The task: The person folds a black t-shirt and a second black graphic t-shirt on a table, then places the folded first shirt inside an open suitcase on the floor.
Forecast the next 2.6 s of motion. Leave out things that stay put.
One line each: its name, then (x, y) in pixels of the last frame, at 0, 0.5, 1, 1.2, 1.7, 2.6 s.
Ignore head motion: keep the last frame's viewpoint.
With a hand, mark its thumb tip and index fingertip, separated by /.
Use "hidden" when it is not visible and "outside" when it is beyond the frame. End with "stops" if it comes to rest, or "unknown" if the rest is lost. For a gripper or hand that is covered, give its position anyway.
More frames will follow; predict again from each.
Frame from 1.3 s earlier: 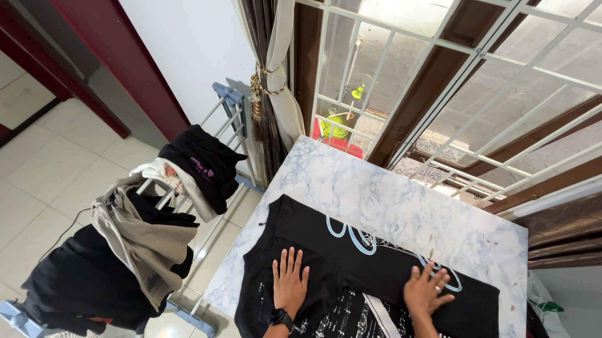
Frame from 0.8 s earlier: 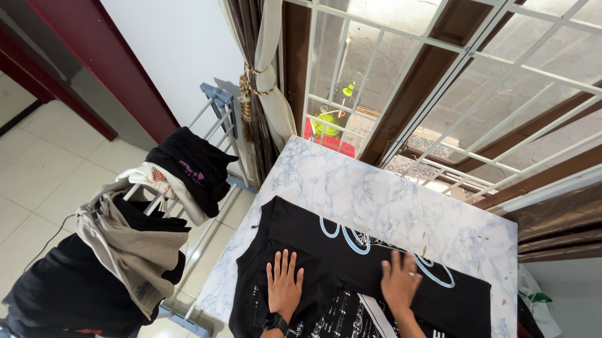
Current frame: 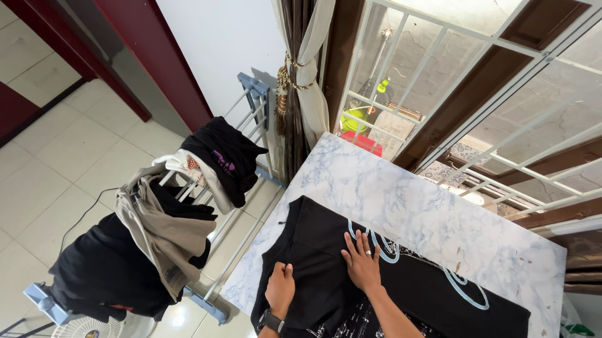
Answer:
left hand: (290, 266)/(286, 270) (295, 226)/(288, 226) (291, 253)/(279, 250) (287, 290)/(277, 285) (286, 296)/(272, 280) (293, 226)/(295, 218)
right hand: (344, 254)/(347, 234) (283, 330)/(287, 308) (327, 317)/(335, 303) (334, 309)/(347, 303) (329, 306)/(333, 315) (375, 255)/(375, 246)

